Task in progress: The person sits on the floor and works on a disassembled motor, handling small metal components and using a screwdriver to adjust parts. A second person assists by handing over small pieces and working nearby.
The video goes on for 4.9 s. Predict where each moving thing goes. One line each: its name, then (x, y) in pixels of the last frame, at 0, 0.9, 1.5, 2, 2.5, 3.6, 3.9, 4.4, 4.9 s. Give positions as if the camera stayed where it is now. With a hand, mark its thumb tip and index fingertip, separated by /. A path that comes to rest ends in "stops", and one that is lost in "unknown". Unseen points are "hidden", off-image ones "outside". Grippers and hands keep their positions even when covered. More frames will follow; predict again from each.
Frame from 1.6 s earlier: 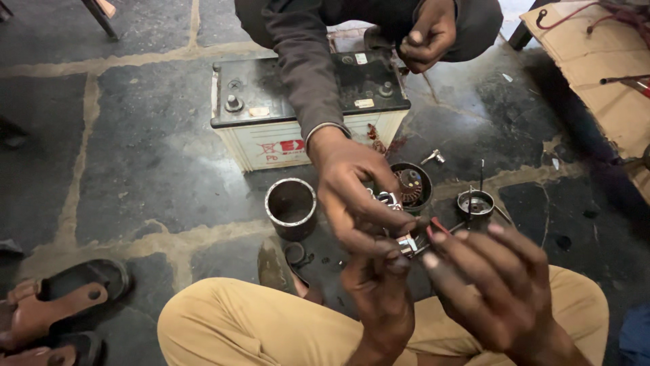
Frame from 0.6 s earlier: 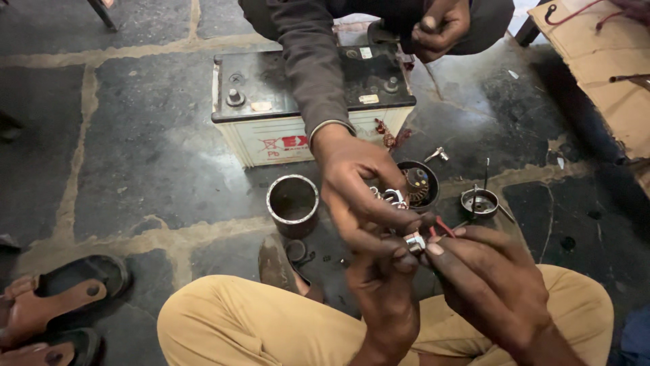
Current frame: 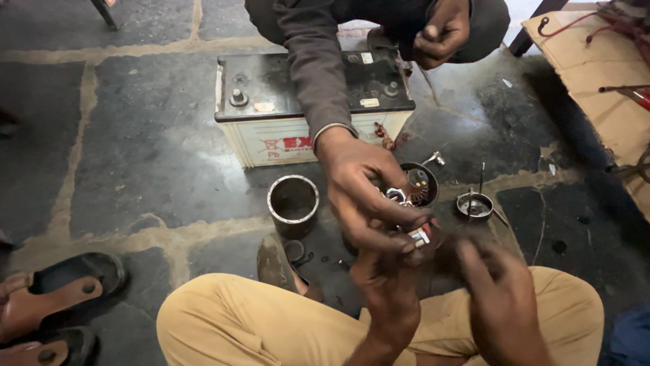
metal brush holder plate: (408, 219) (410, 218) (410, 218) (406, 221) (384, 224) stops
left hand: (415, 249)/(408, 229) (419, 249)/(407, 225) (414, 248)/(404, 228) (410, 255)/(401, 236) (400, 254)/(393, 238) (398, 256)/(392, 244) (398, 255)/(393, 245) (391, 255)/(390, 246) (395, 259)/(394, 244)
right hand: (445, 256)/(453, 227) (452, 255)/(437, 243) (441, 239)/(454, 235) (438, 250)/(443, 243) (413, 260)/(426, 244) (421, 253)/(432, 243) (423, 249)/(420, 247) (423, 259)/(432, 245) (429, 253)/(421, 247)

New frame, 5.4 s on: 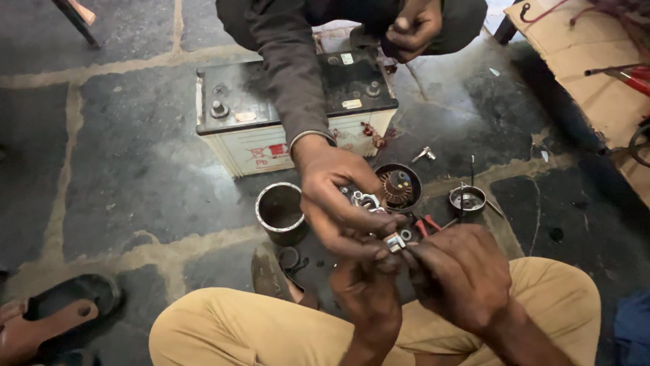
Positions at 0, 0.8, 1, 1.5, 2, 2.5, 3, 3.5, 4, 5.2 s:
metal brush holder plate: (381, 222) (379, 222) (380, 221) (378, 224) (375, 224) (379, 222) (381, 220) (376, 223) (371, 223) (364, 228)
left hand: (386, 253)/(386, 243) (387, 257)/(387, 249) (387, 255)/(384, 243) (385, 256)/(385, 244) (380, 257)/(381, 244) (384, 255)/(386, 244) (389, 253)/(382, 238) (382, 256)/(385, 252) (377, 257)/(385, 250) (366, 238)/(367, 227)
right hand: (409, 251)/(418, 242) (412, 257)/(422, 249) (409, 254)/(410, 246) (411, 250)/(417, 242) (414, 256)/(417, 244) (412, 251)/(410, 249) (420, 257)/(421, 237) (405, 258)/(419, 247) (404, 258)/(399, 259) (413, 226)/(420, 212)

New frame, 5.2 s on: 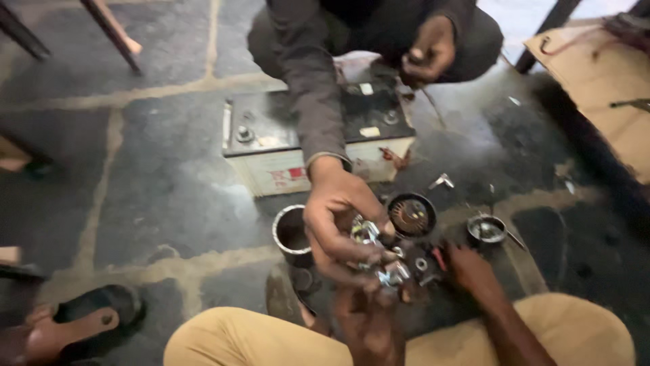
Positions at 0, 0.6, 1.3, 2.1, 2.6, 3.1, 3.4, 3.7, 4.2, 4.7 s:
metal brush holder plate: (380, 254) (370, 248) (380, 234) (380, 238) (372, 234) (312, 228) (330, 72) hidden hidden hidden
red-handled pliers: (438, 255) (455, 339) (437, 304) (421, 275) (420, 268) (479, 230) (425, 249) (427, 252) (439, 259) (439, 259)
left hand: (381, 266)/(382, 255) (389, 271)/(385, 254) (394, 271)/(383, 251) (397, 270)/(382, 245) (390, 264)/(374, 243) (313, 273)/(317, 224) (252, 272)/(275, 250) (173, 228)/(179, 246) (264, 213)/(226, 198) (285, 211)/(254, 194)
right hand: (430, 254)/(437, 239) (446, 328)/(441, 298) (447, 335)/(446, 294) (417, 301)/(430, 248) (403, 280)/(403, 260) (465, 227)/(479, 222) (410, 256)/(417, 243) (413, 255)/(430, 248) (461, 234)/(465, 232) (377, 329)/(371, 310)

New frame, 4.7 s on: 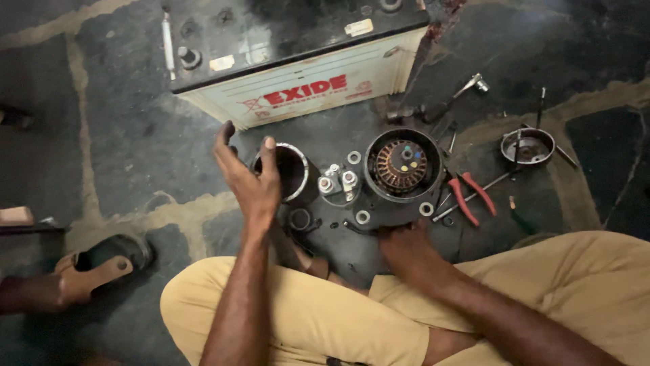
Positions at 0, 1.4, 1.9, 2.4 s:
black forked lever: (372, 232) (224, 261) (254, 300) (275, 283)
small round black cap: (300, 219) (300, 219) (294, 211) (339, 287)
left hand: (268, 141)/(227, 125) (243, 279)/(232, 252) (272, 313)/(268, 284) (322, 304)/(283, 264)
right hand: (391, 249)/(383, 232) (365, 275)/(351, 260) (310, 223)/(300, 210) (346, 304)/(336, 273)

